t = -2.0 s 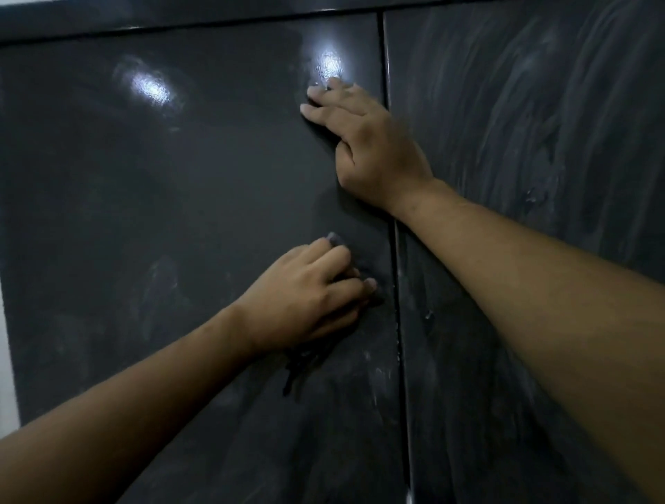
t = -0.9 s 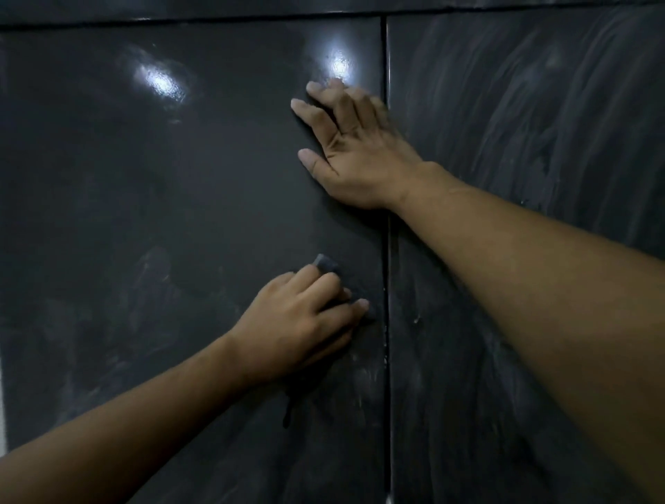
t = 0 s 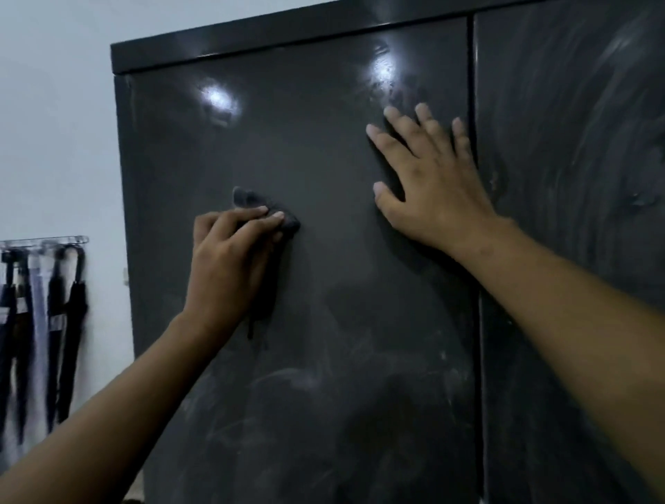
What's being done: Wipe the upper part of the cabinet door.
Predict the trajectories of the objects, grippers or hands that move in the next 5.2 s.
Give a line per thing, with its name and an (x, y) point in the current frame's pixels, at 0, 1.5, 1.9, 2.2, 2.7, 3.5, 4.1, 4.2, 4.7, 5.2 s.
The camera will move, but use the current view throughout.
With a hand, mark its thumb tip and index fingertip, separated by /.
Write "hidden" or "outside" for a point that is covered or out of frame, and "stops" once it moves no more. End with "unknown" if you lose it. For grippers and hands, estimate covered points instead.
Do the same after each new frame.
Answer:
gray and purple rag: (265, 211) (205, 243) (240, 287) (261, 270) (241, 259) (315, 313) (327, 332) (319, 311) (335, 297) (362, 297)
left hand: (274, 235)/(274, 218) (218, 262)/(222, 245) (248, 304)/(258, 293) (274, 291)/(278, 274) (256, 270)/(257, 258) (333, 339)/(337, 316) (330, 357)/(344, 339) (327, 336)/(336, 318) (346, 321)/(352, 303) (386, 330)/(391, 308)
right hand: (377, 184)/(372, 126) (275, 231)/(297, 164) (277, 231)/(297, 164) (275, 230)/(298, 165) (276, 239)/(295, 167) (340, 260)/(334, 187) stops

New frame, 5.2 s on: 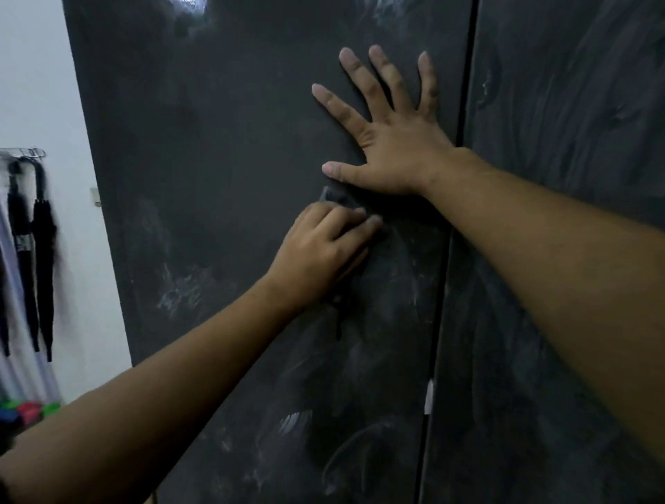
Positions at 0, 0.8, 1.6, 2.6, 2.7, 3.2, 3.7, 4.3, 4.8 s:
gray and purple rag: (343, 205) (350, 258) (138, 154) (153, 197) (147, 174) outside (125, 54) (145, 132) (187, 63)
left hand: (364, 237)/(371, 216) (361, 286)/(374, 271) (135, 155)/(134, 137) (168, 228)/(177, 208) (161, 204)/(168, 184) outside (124, 34)/(142, 38) (144, 163)/(174, 163) (187, 45)/(194, 37)
right hand: (327, 162)/(322, 78) (327, 164)/(322, 79) (271, 198)/(252, 150) (241, 196)/(219, 152) (240, 197)/(218, 151) (242, 203)/(215, 155) (241, 205)/(214, 155) (247, 186)/(244, 130) (249, 187)/(250, 132)

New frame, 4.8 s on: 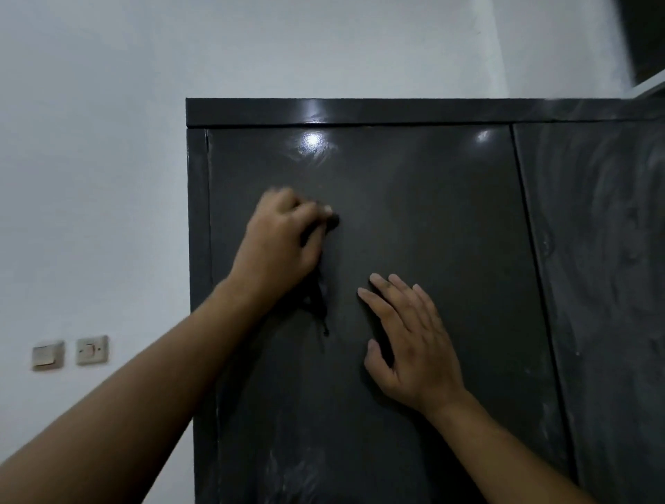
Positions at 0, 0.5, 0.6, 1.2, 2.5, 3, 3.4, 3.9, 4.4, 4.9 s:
gray and purple rag: (314, 234) (288, 250) (305, 222) (372, 297) (390, 267) (420, 198) (363, 364) (443, 296) (477, 381) (437, 447)
left hand: (321, 222)/(321, 214) (296, 238)/(291, 237) (311, 205)/(307, 202) (396, 340)/(409, 331) (292, 281)/(305, 252) (294, 281)/(306, 256) (295, 281)/(306, 256) (316, 298)/(324, 280) (342, 317)/(344, 296) (335, 319)/(342, 293)
right hand: (371, 339)/(365, 286) (372, 338)/(367, 284) (372, 340)/(362, 287) (416, 326)/(410, 287) (409, 264)/(386, 238) (436, 207)/(416, 178) (357, 353)/(347, 354) (455, 295)/(438, 275) (487, 369)/(461, 360) (447, 448)/(416, 418)

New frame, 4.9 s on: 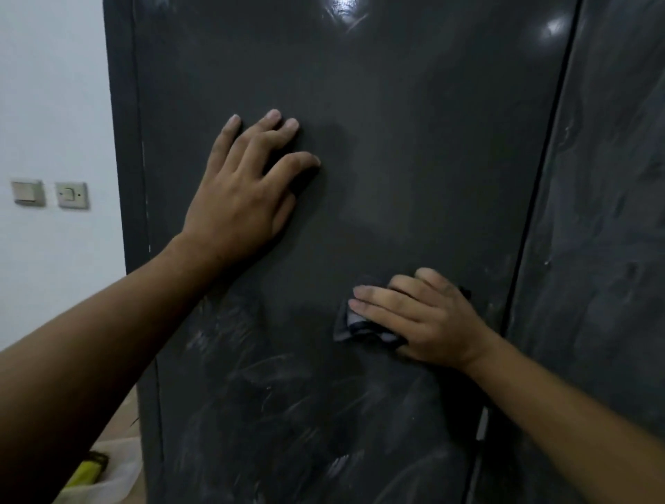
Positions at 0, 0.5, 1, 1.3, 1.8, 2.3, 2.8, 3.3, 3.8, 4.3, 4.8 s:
gray and purple rag: (369, 320) (350, 347) (289, 220) (228, 348) (163, 369) (181, 327) (200, 345) (252, 385) (274, 409) (313, 255) (323, 181)
left hand: (288, 180)/(301, 150) (291, 180)/(301, 151) (221, 193)/(238, 150) (188, 176)/(217, 143) (185, 181)/(214, 152) (154, 236)/(190, 207) (157, 246)/(190, 208) (174, 267)/(181, 214) (186, 278)/(187, 223) (248, 343)/(274, 309) (360, 219)/(326, 169)
right hand: (378, 322)/(356, 293) (344, 345)/(331, 327) (289, 218)/(283, 188) (213, 355)/(205, 349) (161, 370)/(143, 360) (182, 325)/(169, 304) (193, 346)/(186, 329) (247, 399)/(233, 390) (262, 424)/(257, 419) (334, 231)/(317, 198) (343, 162)/(336, 145)

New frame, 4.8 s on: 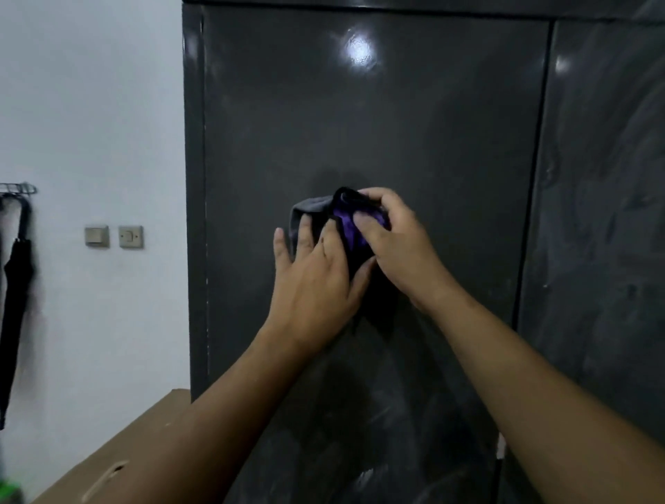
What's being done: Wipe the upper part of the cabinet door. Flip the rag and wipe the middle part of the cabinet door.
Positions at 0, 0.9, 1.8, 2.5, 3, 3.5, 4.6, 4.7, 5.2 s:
gray and purple rag: (341, 223) (362, 239) (387, 249) (433, 252) (434, 315) (462, 254) (435, 206) (429, 184) (490, 129)
left hand: (370, 253)/(343, 213) (353, 237)/(349, 205) (391, 259)/(367, 217) (470, 273)/(467, 234) (446, 334)/(465, 314) (485, 262)/(498, 240) (449, 232)/(470, 215) (443, 201)/(459, 188) (509, 146)/(516, 130)
right hand: (355, 209)/(350, 197) (417, 230)/(389, 211) (414, 239)/(391, 226) (497, 205)/(473, 176) (485, 208)/(471, 180) (557, 197)/(518, 153) (502, 290)/(476, 252) (508, 284)/(479, 249) (481, 292)/(486, 219)

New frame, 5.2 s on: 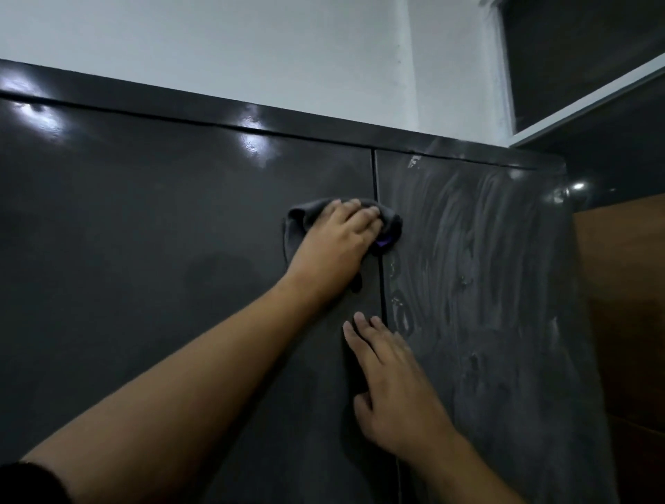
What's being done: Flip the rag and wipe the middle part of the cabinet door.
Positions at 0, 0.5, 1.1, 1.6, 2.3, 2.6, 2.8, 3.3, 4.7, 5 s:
gray and purple rag: (341, 229) (296, 250) (326, 410) (301, 443) outside outside outside outside outside outside
left hand: (357, 245)/(364, 229) (308, 267)/(330, 244) (339, 446)/(361, 412) (328, 472)/(345, 437) outside/(360, 500) outside outside outside outside outside
right hand: (353, 392)/(347, 315) (371, 405)/(346, 340) (428, 386)/(404, 345) (354, 424)/(352, 365) (351, 427)/(355, 368) (353, 431)/(355, 366) (353, 430)/(355, 366) (352, 430)/(354, 366) (219, 484)/(182, 439) (247, 464)/(195, 449)

